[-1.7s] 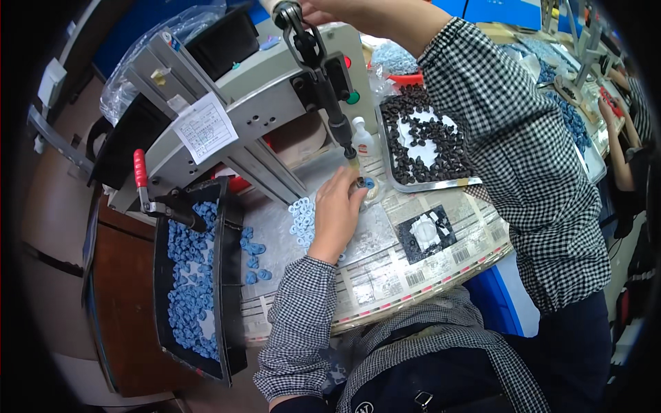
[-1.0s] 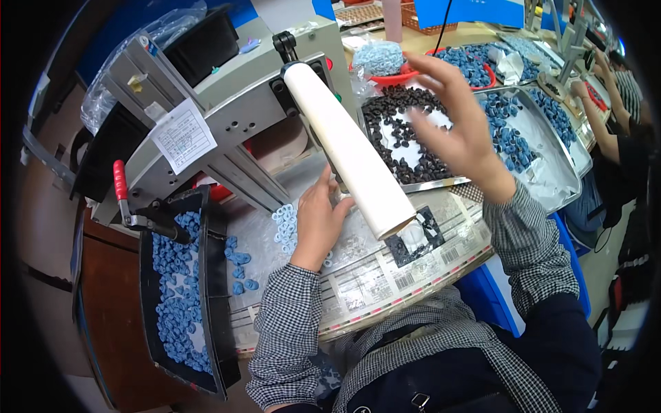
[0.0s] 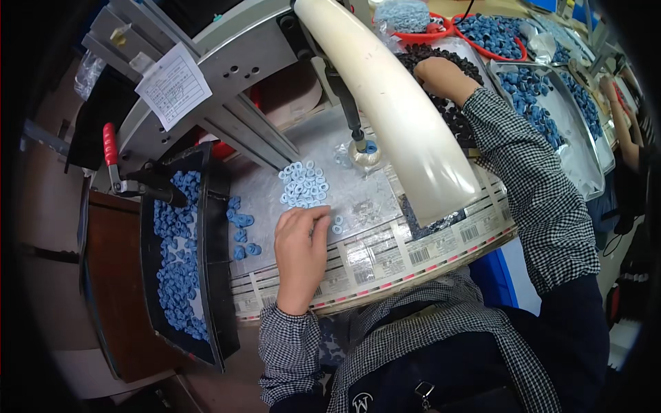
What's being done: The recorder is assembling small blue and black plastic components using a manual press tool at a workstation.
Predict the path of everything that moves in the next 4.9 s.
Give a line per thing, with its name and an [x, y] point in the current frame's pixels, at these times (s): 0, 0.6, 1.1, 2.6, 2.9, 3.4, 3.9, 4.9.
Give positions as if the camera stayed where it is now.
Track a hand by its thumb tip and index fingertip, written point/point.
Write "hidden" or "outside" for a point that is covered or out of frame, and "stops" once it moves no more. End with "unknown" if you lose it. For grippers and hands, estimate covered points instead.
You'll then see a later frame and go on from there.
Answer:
blue plastic body: [245, 220] [245, 220] [245, 220] hidden [264, 214] [355, 228] [384, 223] [358, 201]
small black plastic cap: hidden [457, 160] [425, 190] [426, 195] [446, 180] [438, 204] [402, 216] [367, 199]
pale blue ring: [337, 229] hidden hidden [423, 196] [443, 181] [434, 205] [398, 218] [365, 201]
left hand: [324, 220]/[322, 211] [346, 249]/[341, 235] [344, 244]/[341, 232] [253, 217]/[249, 202] [270, 220]/[268, 204] [348, 232]/[353, 213] [383, 232]/[379, 212] [363, 209]/[359, 183]
right hand: [427, 80]/[422, 79] [463, 172]/[457, 152] [426, 203]/[421, 185] [434, 202]/[428, 185] [449, 190]/[444, 171] [443, 211]/[442, 199] [407, 225]/[400, 204] [417, 213]/[412, 184]

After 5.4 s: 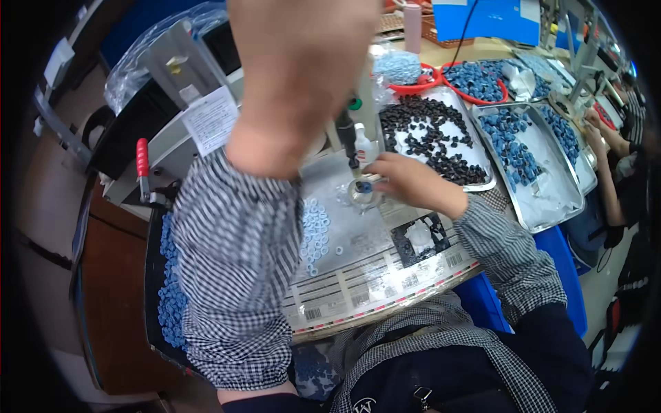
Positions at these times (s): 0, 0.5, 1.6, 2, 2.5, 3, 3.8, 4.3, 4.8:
press lever with white tube handle: hidden hidden [425, 110] [443, 169] stops
blue plastic body: [343, 203] [330, 176] [357, 184] [364, 185] stops
small black plastic cap: [341, 206] [318, 183] hidden hidden hidden hidden hidden hidden hidden
pale blue ring: [342, 205] [323, 181] hidden hidden hidden hidden hidden hidden hidden
pale blue ring: [339, 250] [339, 250] [339, 250] [339, 250] [339, 250] [354, 247] [381, 243] [384, 247] [381, 254]
left hand: outside [327, 187]/[317, 170] [366, 196]/[349, 175] [351, 198]/[341, 178] [321, 248]/[321, 242] [338, 277]/[339, 262] [374, 247]/[380, 238] [378, 256]/[375, 246] [377, 262]/[369, 245]
right hand: [377, 184]/[372, 175] [513, 159]/[512, 151] [314, 220]/[286, 137] [407, 109]/[398, 110] [411, 158]/[407, 156] [426, 183]/[419, 172] [388, 255]/[387, 238] [390, 257]/[386, 241] [390, 264]/[379, 242]

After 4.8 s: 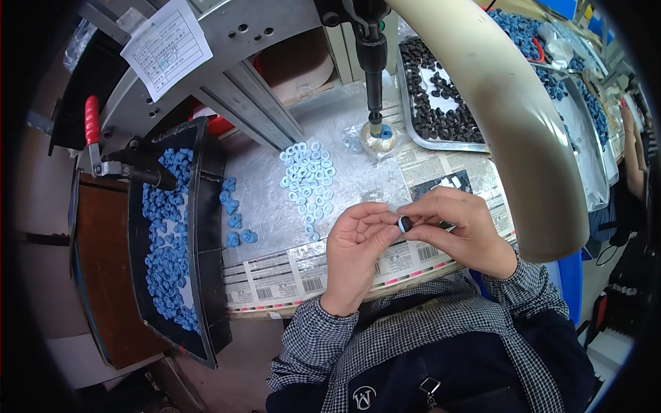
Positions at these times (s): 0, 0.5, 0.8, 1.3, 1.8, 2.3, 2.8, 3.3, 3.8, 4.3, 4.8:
press lever with white tube handle: [506, 108] [506, 108] [506, 108] [506, 108] [506, 108] [506, 108] [506, 108] [506, 108] outside hidden hidden
blue plastic body: [385, 132] [385, 132] [385, 132] [385, 132] [385, 132] [385, 132] [385, 132] [385, 132] [441, 119] [491, 111] hidden
blue plastic body: [229, 184] [243, 180] [251, 178] [263, 175] [347, 209] [403, 214] [407, 217] [397, 171] [367, 68] outside [388, 134]
small black plastic cap: [407, 223] [431, 203] [433, 206] [456, 181] [452, 198] [423, 211] [420, 215] [417, 215] [377, 122] outside [374, 135]
pale blue ring: [402, 224] [426, 203] [428, 207] [451, 181] [447, 198] [417, 211] [414, 214] hidden hidden hidden hidden
left hand: [394, 230]/[385, 207] [253, 195]/[241, 175] [274, 198]/[268, 180] [260, 184]/[258, 164] [348, 222]/[342, 196] [405, 233]/[398, 202] [411, 237]/[401, 206] [411, 227]/[409, 207] [552, 104]/[598, 80] outside [379, 137]/[376, 122]
right hand: [412, 237]/[401, 210] [434, 214]/[428, 193] [437, 217]/[431, 198] [458, 193]/[455, 173] [456, 206]/[454, 193] [426, 226]/[421, 200] [423, 227]/[417, 204] [416, 228]/[416, 206] [444, 123]/[439, 103] [481, 114]/[483, 99] [525, 85]/[524, 57]

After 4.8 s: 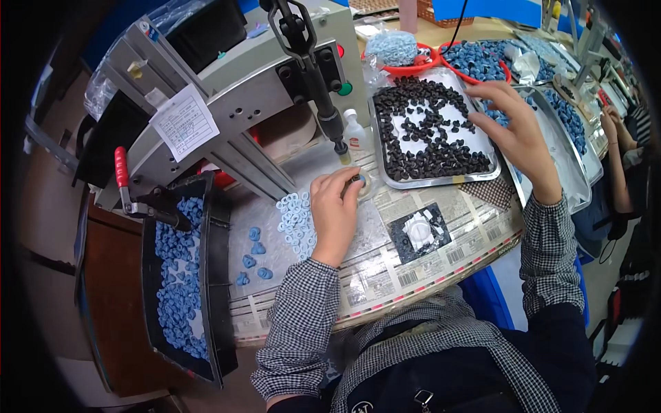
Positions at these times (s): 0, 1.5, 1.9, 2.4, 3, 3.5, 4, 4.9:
small black plastic cap: hidden hidden hidden [440, 126] hidden hidden [441, 193] [388, 245]
pale blue ring: hidden hidden hidden hidden [342, 225] [348, 234] [354, 244] [385, 247]
left hand: [358, 183]/[354, 170] [347, 186]/[332, 167] [300, 224]/[299, 215] [320, 221]/[318, 215] [332, 234]/[333, 224] [350, 265]/[350, 252] [345, 247]/[355, 236] [378, 250]/[383, 242]
right hand: [476, 115]/[473, 89] [450, 134]/[446, 130] [450, 134]/[448, 130] [445, 139]/[436, 119] [443, 189]/[443, 171] [457, 181]/[457, 177] [443, 196]/[433, 184] [391, 258]/[384, 236]

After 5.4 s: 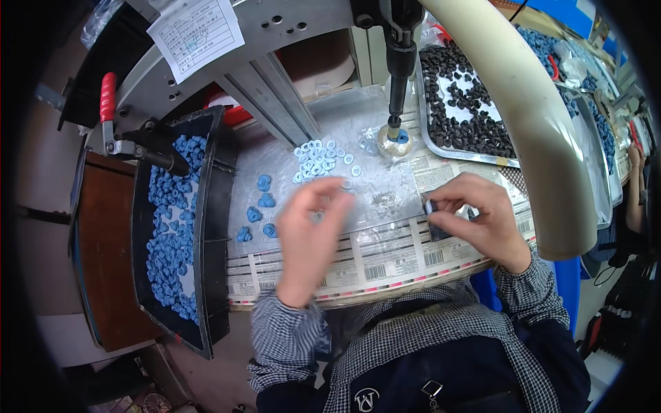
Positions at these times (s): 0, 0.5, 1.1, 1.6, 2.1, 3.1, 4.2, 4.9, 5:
press lever with white tube handle: [525, 108] [525, 108] [525, 108] [525, 108] [525, 108] hidden outside [391, 98] [391, 98]
blue plastic body: [263, 183] [334, 199] [402, 216] [413, 217] [419, 227] hidden [399, 136] stops
small black plastic cap: [434, 206] [466, 199] [448, 209] [424, 218] [430, 225] hidden [387, 136] hidden hidden
pale blue ring: [429, 206] [462, 199] [444, 209] [418, 219] [425, 227] hidden hidden hidden hidden
left hand: [348, 198]/[338, 182] [325, 203]/[330, 182] [392, 225]/[398, 202] [409, 227]/[412, 210] [414, 245]/[411, 224] unknown
right hand: [439, 217]/[436, 200] [471, 207]/[470, 193] [447, 222]/[446, 200] [427, 231]/[424, 207] [431, 238]/[425, 211] [432, 129]/[433, 113] unknown

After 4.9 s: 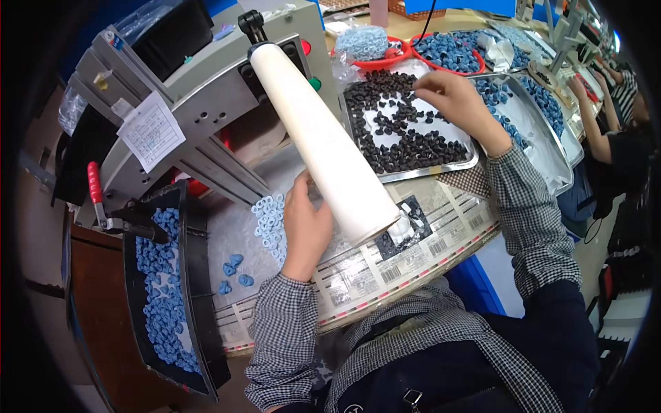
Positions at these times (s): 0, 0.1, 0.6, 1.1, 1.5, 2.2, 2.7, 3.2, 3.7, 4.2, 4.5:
blue plastic body: [236, 259] [236, 259] [236, 259] [236, 259] [236, 259] [236, 259] [236, 259] [262, 236] [352, 237] stops
small black plastic cap: hidden hidden hidden hidden hidden [367, 232] [384, 218] [411, 216] [385, 226] [369, 234] [369, 237]
pale blue ring: hidden hidden [306, 215] [324, 220] [338, 225] [362, 233] [378, 220] [406, 217] [378, 226] [363, 234] [364, 237]
left hand: [330, 193]/[308, 170] [323, 196]/[305, 172] [273, 236]/[268, 224] [310, 212]/[308, 207] [334, 228]/[336, 217] [358, 238]/[358, 230] [309, 243]/[305, 233] [259, 242]/[257, 228] [356, 247]/[352, 229] [362, 249]/[355, 229] [363, 248]/[356, 233]
right hand: [419, 93]/[417, 87] [429, 108]/[426, 104] [408, 120]/[404, 116] [421, 115]/[416, 107] [406, 183]/[395, 164] [371, 240]/[364, 224] [392, 225]/[384, 211] [417, 225]/[414, 211] [386, 238]/[379, 216] [371, 243]/[362, 225] [370, 248]/[366, 229]

